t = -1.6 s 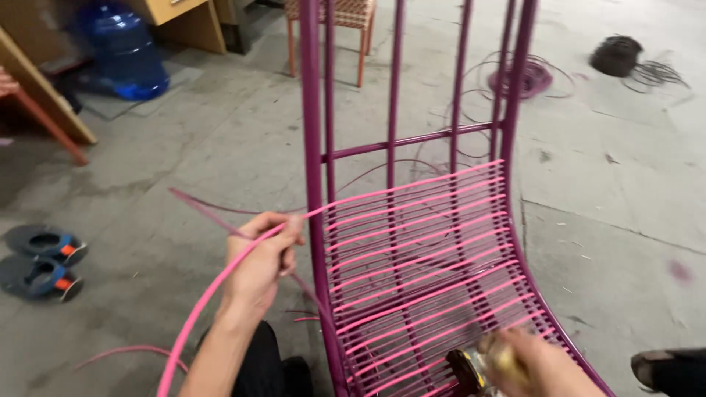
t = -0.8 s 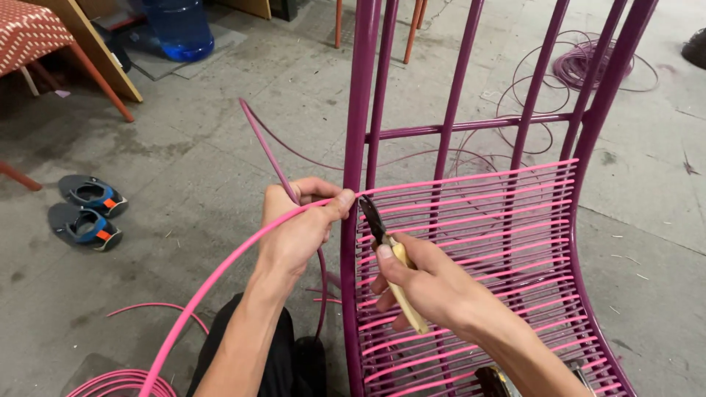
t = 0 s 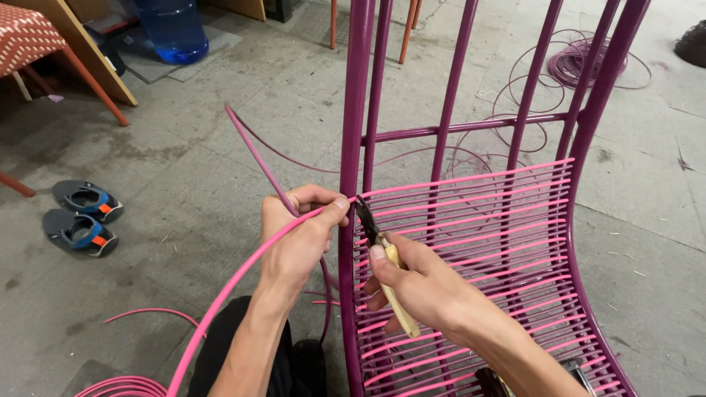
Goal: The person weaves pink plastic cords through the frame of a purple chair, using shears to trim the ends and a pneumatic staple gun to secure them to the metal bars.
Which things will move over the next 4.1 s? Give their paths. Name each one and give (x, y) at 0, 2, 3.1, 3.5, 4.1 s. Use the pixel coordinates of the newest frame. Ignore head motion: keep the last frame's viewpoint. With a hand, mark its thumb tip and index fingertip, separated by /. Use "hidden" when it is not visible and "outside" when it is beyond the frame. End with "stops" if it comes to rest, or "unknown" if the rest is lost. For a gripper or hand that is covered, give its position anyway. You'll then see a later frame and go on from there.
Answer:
pink and purple plastic cord strands: (270, 237) (303, 218) (355, 196) (357, 207) (273, 275)
left hand: (344, 200)/(348, 204) (356, 206)/(342, 205) (364, 199)/(348, 205) (362, 200)/(346, 209) (279, 228)/(315, 254)

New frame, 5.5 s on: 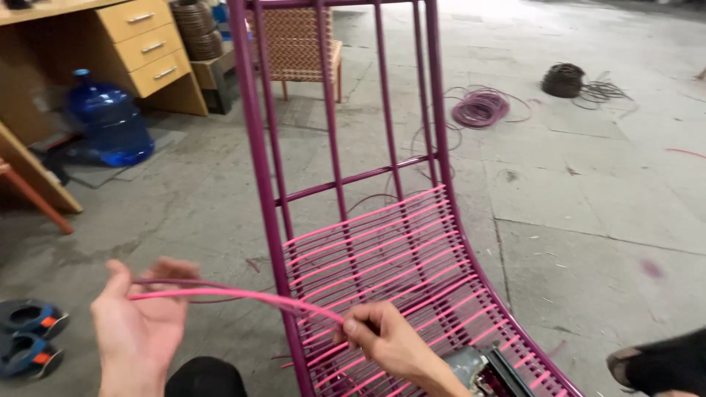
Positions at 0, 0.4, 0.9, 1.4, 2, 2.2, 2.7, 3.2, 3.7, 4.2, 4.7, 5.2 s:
purple metal chair with woven cords: (372, 232) (372, 232) (372, 232) (372, 232) (361, 225) (366, 222) (377, 218) (387, 229) (397, 226) (367, 215) stops
pink and purple plastic cord strands: (232, 293) (312, 330) (333, 315) (357, 322) (270, 250) (282, 245) (300, 224) (311, 223) (320, 236) (275, 237) (315, 288) (351, 262)
left hand: (124, 267)/(149, 270) (281, 290)/(285, 287) (341, 309)/(341, 327) (359, 317)/(369, 339) (265, 258)/(274, 266) (279, 252)/(288, 259) (296, 232)/(302, 238) (307, 232)/(312, 240) (316, 243)/(320, 253) (275, 251)/(282, 257) (364, 301)/(364, 297) (406, 264)/(415, 258)
right hand: (345, 324)/(342, 342) (366, 307)/(353, 304) (365, 298)/(364, 270) (377, 287)/(373, 266) (552, 351)/(561, 366) (557, 341)/(561, 362) (549, 359)/(559, 391) outside (337, 237)/(344, 204) (335, 255)/(339, 219) (391, 290)/(388, 296) (436, 255)/(431, 254)

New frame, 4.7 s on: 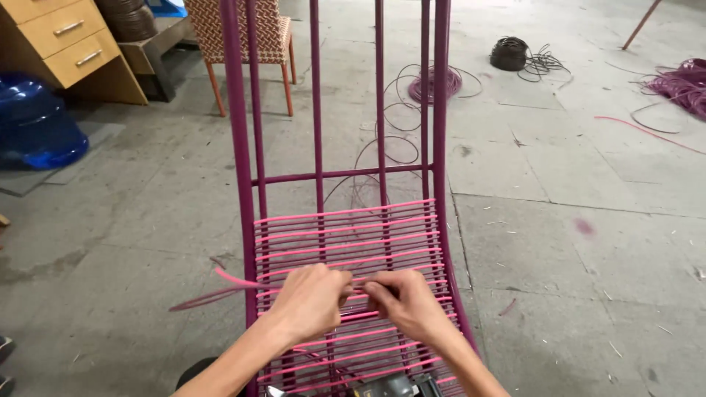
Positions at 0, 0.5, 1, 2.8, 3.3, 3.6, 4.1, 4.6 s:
gray and yellow pneumatic staple gun: (388, 388) hidden hidden hidden (496, 252) (489, 251) (489, 256) (488, 257)
pink and purple plastic cord strands: (287, 287) (325, 257) (340, 231) (347, 228) (342, 224) stops
left hand: (339, 297)/(339, 293) (381, 257)/(390, 251) (402, 206)/(416, 193) (409, 210)/(427, 191) (410, 211)/(416, 188) (409, 212)/(416, 186) (411, 212)/(413, 188) (414, 214)/(420, 184)
right hand: (366, 285)/(363, 291) (411, 247)/(406, 246) (458, 200)/(459, 192) unknown

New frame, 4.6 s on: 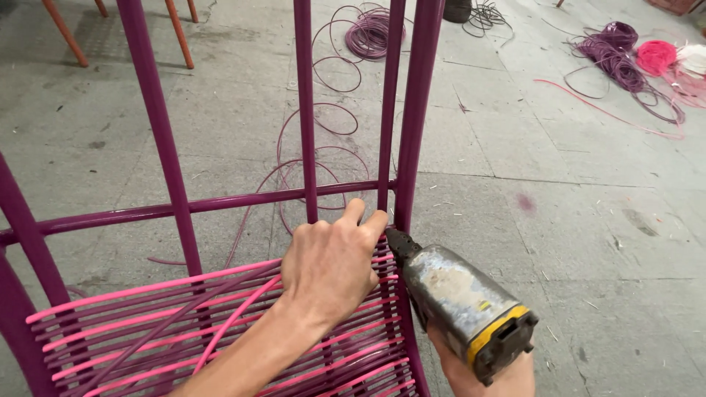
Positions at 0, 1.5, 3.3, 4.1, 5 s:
pink and purple plastic cord strands: (249, 301) (252, 304) (278, 322) (280, 306) (266, 292)
left hand: (367, 270)/(377, 223) (364, 267)/(376, 225) (377, 263)/(379, 249) (296, 331)/(314, 294) (270, 295)/(306, 267)

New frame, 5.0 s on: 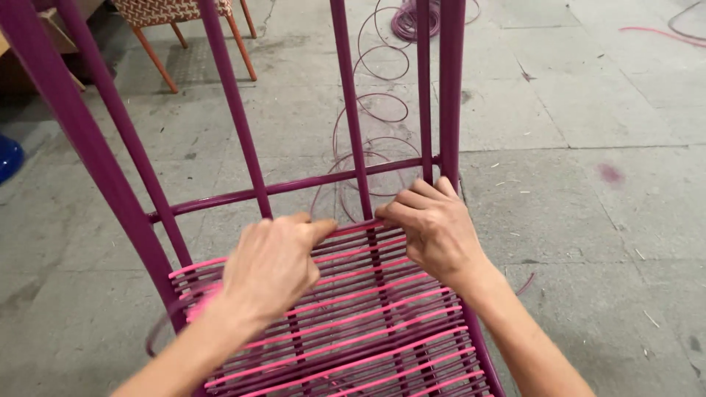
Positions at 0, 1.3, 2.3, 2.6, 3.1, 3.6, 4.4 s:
pink and purple plastic cord strands: (298, 245) (286, 250) (320, 228) (302, 219) (305, 233) (294, 235) (309, 253)
left hand: (301, 246)/(328, 223) (329, 242)/(359, 216) (319, 222)/(343, 210) (325, 213)/(336, 203) (321, 228)/(338, 214) (317, 243)/(349, 210) (328, 256)/(321, 249)
right hand: (406, 218)/(384, 209) (397, 222)/(382, 217) (381, 217)/(366, 214) (380, 212)/(361, 197) (404, 259)/(381, 225) (413, 216)/(399, 200) (442, 224)/(441, 215)

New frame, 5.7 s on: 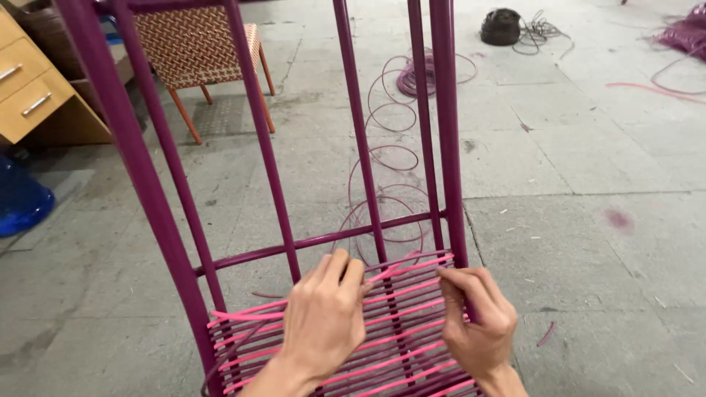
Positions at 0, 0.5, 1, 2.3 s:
pink and purple plastic cord strands: (336, 287) (337, 287) (340, 285) (322, 283)
left hand: (357, 290)/(354, 277) (376, 286)/(371, 273) (373, 283)/(376, 267) (357, 280)/(376, 255)
right hand: (447, 279)/(444, 268) (417, 270)/(414, 252) (412, 267)/(401, 255) (403, 253)/(392, 250)

